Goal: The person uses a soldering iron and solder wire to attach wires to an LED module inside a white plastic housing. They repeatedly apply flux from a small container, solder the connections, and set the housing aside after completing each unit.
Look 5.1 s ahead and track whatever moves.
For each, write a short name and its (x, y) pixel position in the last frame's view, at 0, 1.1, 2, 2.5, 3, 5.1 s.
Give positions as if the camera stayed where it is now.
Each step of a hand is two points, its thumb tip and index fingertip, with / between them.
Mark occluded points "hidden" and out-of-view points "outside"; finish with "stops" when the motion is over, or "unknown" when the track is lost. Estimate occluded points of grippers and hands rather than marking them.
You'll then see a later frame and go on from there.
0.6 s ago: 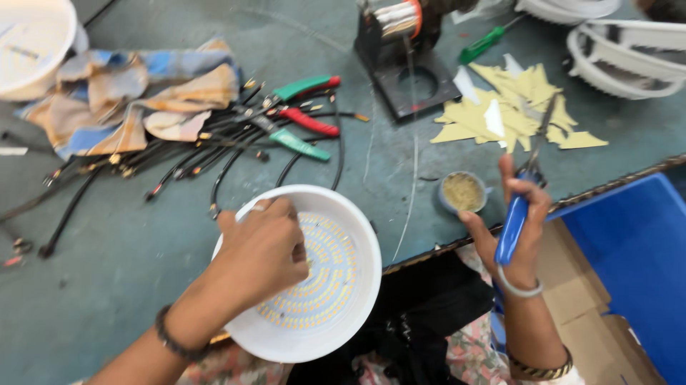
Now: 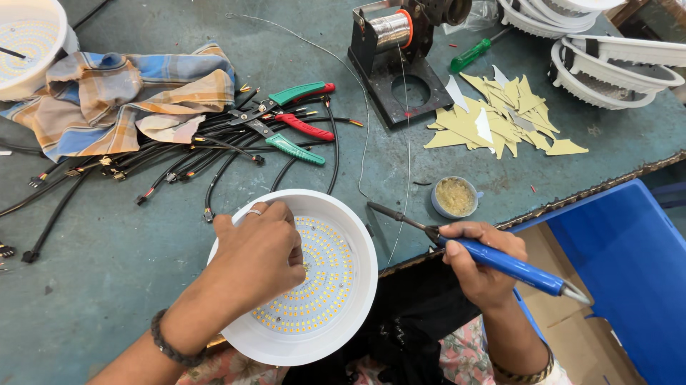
blue-handled soldering iron: (472, 249) (536, 194) (465, 258) (440, 250) (439, 250) hidden
left hand: (293, 276)/(292, 269) (295, 271)/(295, 263) (296, 259)/(304, 240) (300, 260)/(307, 241) (300, 257)/(308, 241) (264, 222)/(251, 196)
right hand: (452, 240)/(454, 235) (559, 179)/(532, 181) (460, 253)/(482, 228) (424, 248)/(441, 221) (423, 244)/(439, 220) unknown

